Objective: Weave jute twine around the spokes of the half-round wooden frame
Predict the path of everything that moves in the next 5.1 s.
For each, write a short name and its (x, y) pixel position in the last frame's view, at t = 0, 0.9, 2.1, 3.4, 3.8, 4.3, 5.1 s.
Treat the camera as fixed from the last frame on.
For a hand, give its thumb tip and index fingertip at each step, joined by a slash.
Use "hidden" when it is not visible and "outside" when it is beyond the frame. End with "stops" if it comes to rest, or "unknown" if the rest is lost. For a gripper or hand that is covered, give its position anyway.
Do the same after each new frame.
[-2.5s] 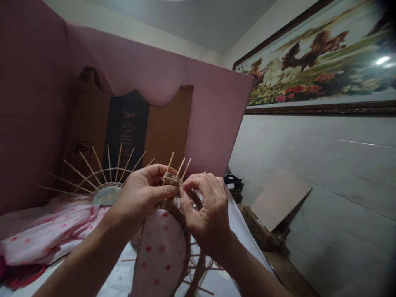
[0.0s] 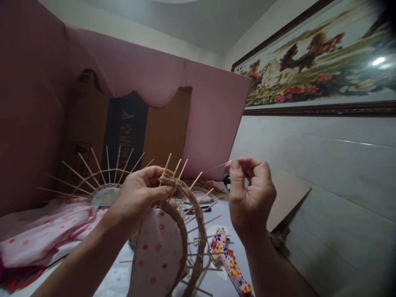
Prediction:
half-round spoked frame with pink dotted fabric: (171, 242) (167, 240) (165, 239) (167, 242) (163, 242) (161, 243) (141, 222)
left hand: (180, 187)/(175, 177) (175, 185)/(170, 176) (172, 184)/(167, 175) (176, 184)/(170, 173) (174, 185)/(169, 174) (174, 185)/(169, 172) (141, 162)/(131, 153)
right hand: (235, 164)/(236, 164) (222, 164)/(223, 170) (218, 163)/(214, 168) (180, 182)/(177, 183) (179, 182)/(175, 186) (191, 169)/(189, 172) (210, 189)/(207, 188)

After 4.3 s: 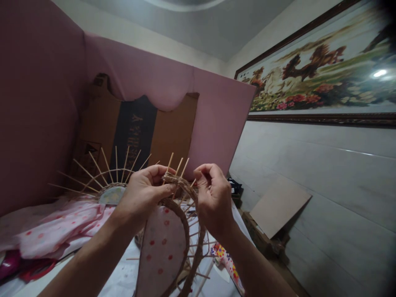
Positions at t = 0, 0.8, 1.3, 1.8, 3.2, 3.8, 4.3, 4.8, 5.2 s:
half-round spoked frame with pink dotted fabric: (173, 239) (153, 220) (161, 220) hidden (156, 207) (185, 191) (191, 202) (204, 192) (171, 208)
jute twine strand: hidden (192, 242) (194, 237) (197, 243) (194, 194) (191, 224) (199, 241) (209, 233) (199, 234)
left hand: (184, 186)/(179, 174) (154, 163)/(145, 155) (151, 168)/(148, 158) unknown
right hand: (200, 171)/(197, 175) (214, 192)/(211, 191) (200, 185)/(197, 190) (232, 174)/(193, 189) (208, 179)/(202, 191) (197, 191)/(198, 182) (203, 191)/(203, 194) (222, 187)/(224, 182) (196, 205)/(195, 199)

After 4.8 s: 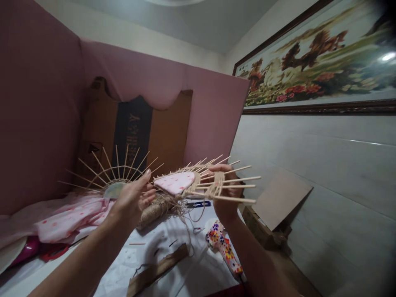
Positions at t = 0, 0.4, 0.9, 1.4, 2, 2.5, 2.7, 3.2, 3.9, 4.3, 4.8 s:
half-round spoked frame with pink dotted fabric: (193, 181) (165, 197) (131, 204) (134, 208) (141, 211) (143, 216) (148, 222) (146, 218) (149, 217) (149, 222) (154, 231)
jute twine strand: (197, 216) (189, 218) (182, 220) (180, 208) (182, 219) (186, 213) (185, 212) (186, 209) (184, 233) (189, 216) (188, 208)
left hand: (155, 172)/(155, 177) (153, 189)/(156, 181) (131, 208)/(129, 194) (138, 215)/(137, 204) (149, 219)/(148, 211) (144, 222)/(145, 207) (147, 226)/(149, 217) (152, 226)/(151, 215) (156, 228)/(155, 215) (152, 231)/(153, 224) (155, 238)/(158, 237)
right hand: (209, 176)/(211, 172) (187, 194)/(186, 189) (176, 199)/(178, 198) (187, 187)/(189, 193) (183, 195)/(188, 199) (192, 193)/(195, 198) (179, 201)/(181, 205) (189, 185)/(199, 194) (181, 206)/(179, 211) (192, 194)/(196, 196) (184, 198)/(188, 201)

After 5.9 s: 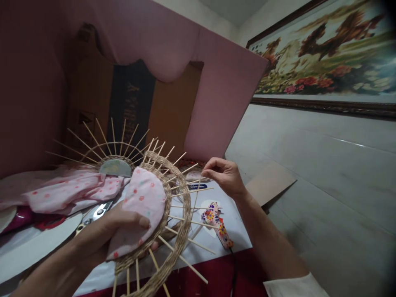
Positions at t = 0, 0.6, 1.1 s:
jute twine strand: (197, 196) (190, 184) (188, 201)
left hand: (153, 222)/(160, 211) (155, 231)/(167, 212) unknown
right hand: (200, 171)/(206, 173) (188, 176)/(193, 181) (188, 184)/(194, 188)

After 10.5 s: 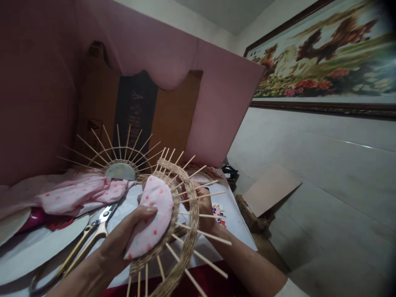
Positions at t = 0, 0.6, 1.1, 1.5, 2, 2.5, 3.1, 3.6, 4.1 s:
half-round spoked frame with pink dotted fabric: (166, 218) (158, 199) (171, 173) (183, 181) (180, 185) (180, 189) (172, 200) stops
left hand: (158, 212)/(162, 213) (149, 196)/(152, 190) (170, 188)/(171, 187) (157, 179)/(154, 178) (151, 183)/(152, 181) (139, 185)/(136, 177) (142, 185)/(146, 188) (129, 180)/(133, 181) (88, 161)/(85, 154)

